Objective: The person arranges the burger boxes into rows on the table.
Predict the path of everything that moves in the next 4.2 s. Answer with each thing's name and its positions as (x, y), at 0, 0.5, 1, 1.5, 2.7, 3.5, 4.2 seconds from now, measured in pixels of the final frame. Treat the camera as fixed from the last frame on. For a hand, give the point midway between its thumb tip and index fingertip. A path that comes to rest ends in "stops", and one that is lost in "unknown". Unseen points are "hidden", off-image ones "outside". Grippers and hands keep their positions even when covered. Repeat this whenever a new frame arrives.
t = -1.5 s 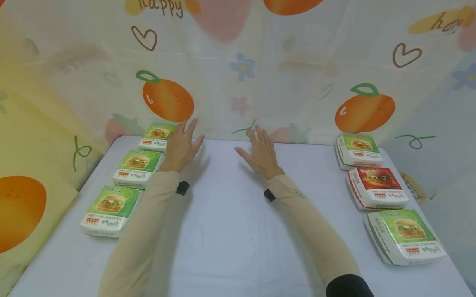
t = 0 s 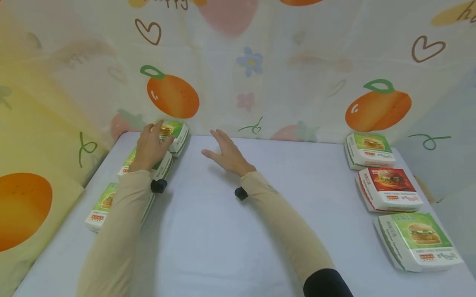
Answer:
green and white burger box: (168, 136) (168, 136) (168, 134) (175, 137) (186, 141) (202, 144) (209, 147)
left hand: (164, 128) (158, 131) (160, 136) (167, 139) (175, 145) (190, 148) (198, 152)

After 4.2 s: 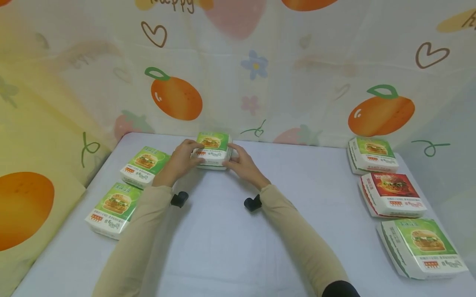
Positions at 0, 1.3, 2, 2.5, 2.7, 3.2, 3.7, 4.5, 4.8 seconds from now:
green and white burger box: (212, 149) (219, 155) (218, 160) stops
left hand: (201, 154) (207, 160) (206, 166) (206, 167) (206, 167) (199, 165) (185, 164) (165, 164) (159, 163)
right hand: (221, 152) (229, 159) (229, 164) (228, 166) (229, 166) (229, 165) (229, 162) (194, 169) (182, 175)

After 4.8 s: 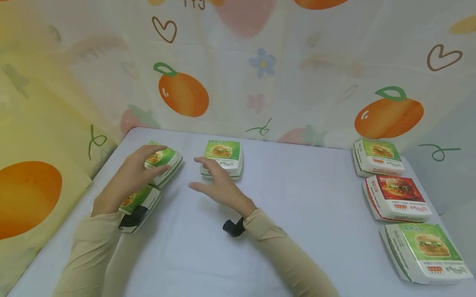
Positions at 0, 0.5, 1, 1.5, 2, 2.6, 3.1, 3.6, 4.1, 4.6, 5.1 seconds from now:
green and white burger box: (155, 163) (155, 163) (155, 163) (156, 163) (158, 163) (158, 158) (164, 156) (171, 164) (180, 181) (194, 195) (207, 204)
left hand: (164, 158) (153, 155) (146, 154) (145, 158) (145, 162) (147, 159) (152, 159) (157, 169) (167, 186) (180, 201) (195, 208)
right hand: (188, 170) (178, 172) (169, 175) (166, 175) (167, 175) (166, 172) (173, 168) (182, 174) (194, 190) (206, 203) (219, 211)

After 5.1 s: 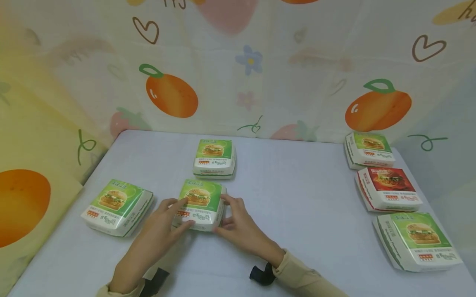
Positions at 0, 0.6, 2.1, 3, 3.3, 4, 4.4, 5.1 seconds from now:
left hand: (187, 209) (191, 211) (190, 209) (153, 200) (139, 195) (117, 190) (103, 186) (102, 188)
right hand: (212, 211) (218, 211) (220, 207) (212, 202) (191, 208) (138, 234) (130, 233) unknown

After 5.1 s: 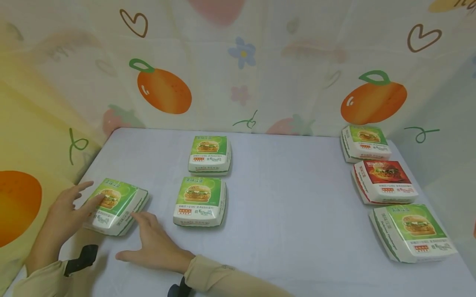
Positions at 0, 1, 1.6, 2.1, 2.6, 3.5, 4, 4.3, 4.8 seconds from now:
green and white burger box: (113, 206) (111, 200) (125, 187) (153, 175) (181, 166) (230, 154) (246, 152) (253, 157) (261, 156)
left hand: (95, 188) (91, 187) (102, 178) (133, 169) (161, 165) (213, 160) (229, 160) (238, 167) (248, 164)

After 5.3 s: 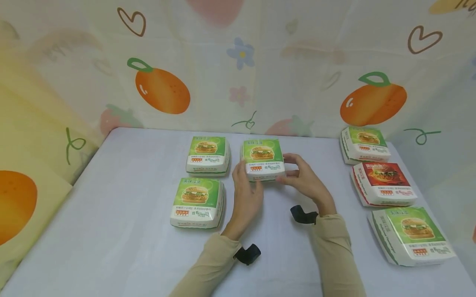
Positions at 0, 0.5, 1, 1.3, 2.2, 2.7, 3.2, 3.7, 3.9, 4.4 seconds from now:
left hand: (246, 170) (243, 172) (241, 173) (242, 173) (242, 173) (241, 173) (242, 173) (245, 171) (250, 171) (272, 176)
right hand: (274, 167) (270, 167) (268, 164) (268, 163) (269, 163) (271, 163) (270, 164) (275, 162) (275, 161) (297, 169)

